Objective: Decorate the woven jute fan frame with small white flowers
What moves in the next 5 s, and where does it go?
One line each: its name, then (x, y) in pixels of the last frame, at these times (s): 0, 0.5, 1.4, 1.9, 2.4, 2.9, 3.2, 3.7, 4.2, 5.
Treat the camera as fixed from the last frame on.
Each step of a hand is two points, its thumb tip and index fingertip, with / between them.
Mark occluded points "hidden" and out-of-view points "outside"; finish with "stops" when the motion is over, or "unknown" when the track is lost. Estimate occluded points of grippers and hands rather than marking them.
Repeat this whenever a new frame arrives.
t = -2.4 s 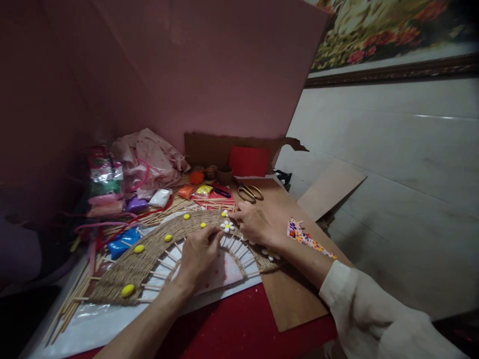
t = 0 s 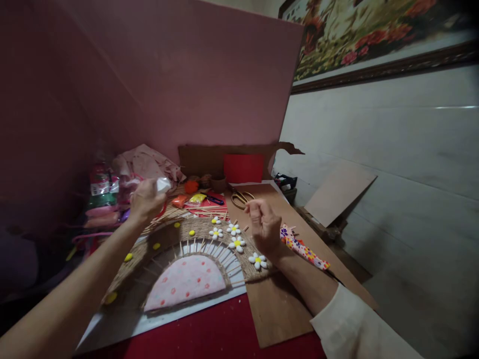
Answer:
white clay in clear plastic bag: (162, 185) (184, 239) (199, 294) (201, 291) (197, 272) (195, 272) (196, 271) (196, 268) (200, 269) (196, 263)
left hand: (168, 190)/(167, 188) (187, 242)/(185, 226) (186, 280)/(199, 284) (189, 283)/(204, 275) (194, 269)/(206, 254) (191, 267)/(205, 253) (188, 267)/(203, 251) (190, 268)/(204, 252) (192, 265)/(205, 250) (188, 262)/(201, 244)
right hand: (253, 206)/(247, 210) (234, 231)/(227, 230) (208, 300)/(201, 306) (208, 302)/(203, 305) (209, 277)/(210, 286) (207, 278)/(208, 292) (206, 279)/(205, 291) (205, 274)/(205, 293) (209, 268)/(206, 279) (205, 265)/(207, 270)

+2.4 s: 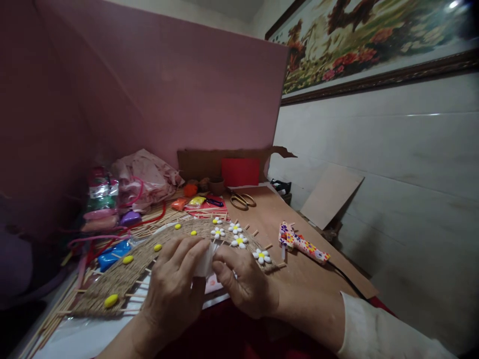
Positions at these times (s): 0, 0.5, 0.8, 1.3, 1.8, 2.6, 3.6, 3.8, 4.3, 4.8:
left hand: (200, 262)/(212, 244) (197, 259)/(212, 243) (194, 259)/(209, 241) (196, 261)/(210, 243) (198, 258)/(211, 241) (193, 257)/(206, 238) (194, 254)/(207, 237) (191, 258)/(206, 239) (217, 258)/(215, 241) (206, 240)/(202, 242)
right hand: (216, 266)/(217, 276) (216, 265)/(216, 282) (214, 267)/(212, 282) (213, 263)/(213, 283) (215, 259)/(213, 270) (211, 256)/(214, 262) (211, 255)/(215, 262) (210, 256)/(213, 259) (218, 251)/(223, 253) (205, 271)/(213, 260)

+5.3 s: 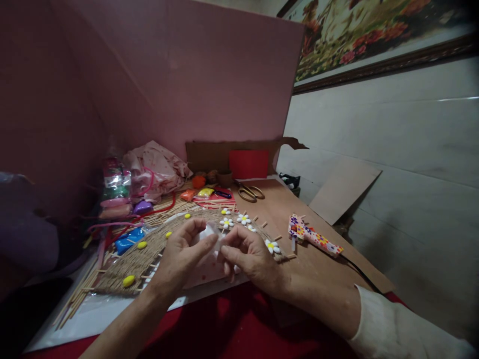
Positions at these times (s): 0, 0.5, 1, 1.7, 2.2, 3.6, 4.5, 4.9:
white clay in clear plastic bag: (210, 240) (211, 241) (212, 243) (211, 246) (211, 249) stops
right hand: (219, 248)/(224, 248) (221, 238)/(224, 247) (220, 243)/(224, 248) (218, 247)/(220, 254) (219, 243)/(221, 250) stops

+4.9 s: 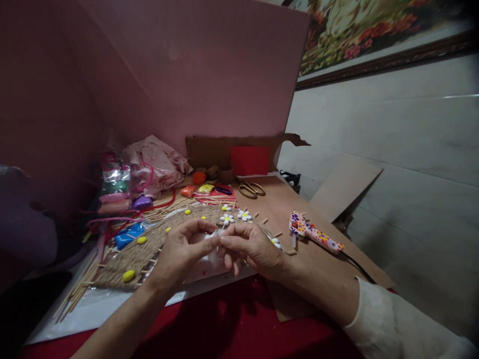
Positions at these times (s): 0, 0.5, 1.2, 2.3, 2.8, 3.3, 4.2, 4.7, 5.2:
white clay in clear plastic bag: (211, 246) (212, 245) (212, 244) (220, 237) (226, 238) (222, 240) (213, 228) (218, 235) (219, 228)
left hand: (222, 236)/(215, 231) (221, 236)/(215, 231) (223, 235)/(215, 231) (228, 240)/(228, 222) (224, 242)/(230, 235) (216, 245)/(215, 258) (220, 247)/(220, 260) (219, 247)/(217, 259) (220, 244)/(212, 263)
right hand: (221, 239)/(222, 248) (222, 238)/(223, 248) (221, 238)/(223, 247) (226, 231)/(230, 238) (229, 241)/(229, 249) (233, 243)/(230, 250) (228, 247)/(227, 251) (226, 247)/(231, 254) (225, 249)/(226, 256)

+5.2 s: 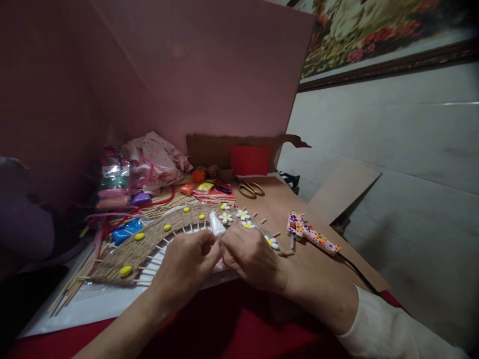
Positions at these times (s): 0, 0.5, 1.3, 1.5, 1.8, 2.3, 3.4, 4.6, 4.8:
white clay in clear plastic bag: (217, 226) (216, 226) (219, 229) (222, 223) (216, 231) (215, 232) (216, 236) (214, 240) (211, 234)
left hand: (218, 242)/(209, 260) (217, 242)/(214, 258) (213, 239)/(210, 256) (215, 234)/(213, 247) (214, 236)/(209, 255) (219, 242)/(210, 262) (211, 244)/(211, 238) (222, 255)/(221, 242) (219, 237)/(219, 226)
right hand: (223, 247)/(223, 254) (226, 244)/(225, 250) (229, 237)/(230, 243) (228, 238)/(227, 245) (231, 233)/(230, 239) (231, 232)/(224, 232) (231, 233)/(220, 230) (230, 241)/(223, 238) (229, 236)/(223, 226)

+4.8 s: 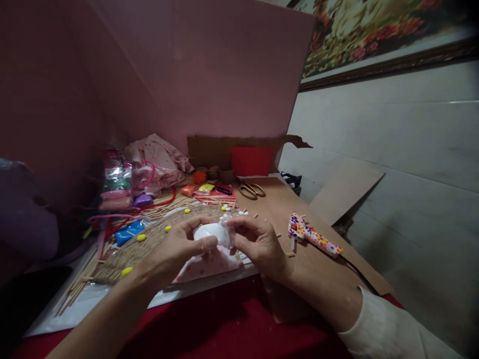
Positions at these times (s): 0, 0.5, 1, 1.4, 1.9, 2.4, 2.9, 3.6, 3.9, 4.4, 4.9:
left hand: (219, 240)/(220, 228) (216, 232)/(215, 228) (215, 223)/(214, 223) (214, 225)/(215, 224) (214, 225)/(215, 225) (214, 225)/(214, 225) (213, 228)/(213, 226) (214, 227)/(212, 225) stops
right hand: (229, 238)/(223, 229) (231, 243)/(220, 236) (233, 235)/(220, 221) (230, 233)/(223, 228) (230, 236)/(223, 231) (231, 238)/(222, 233) (230, 239)/(220, 236) (230, 240)/(218, 240) (232, 241)/(221, 234) stops

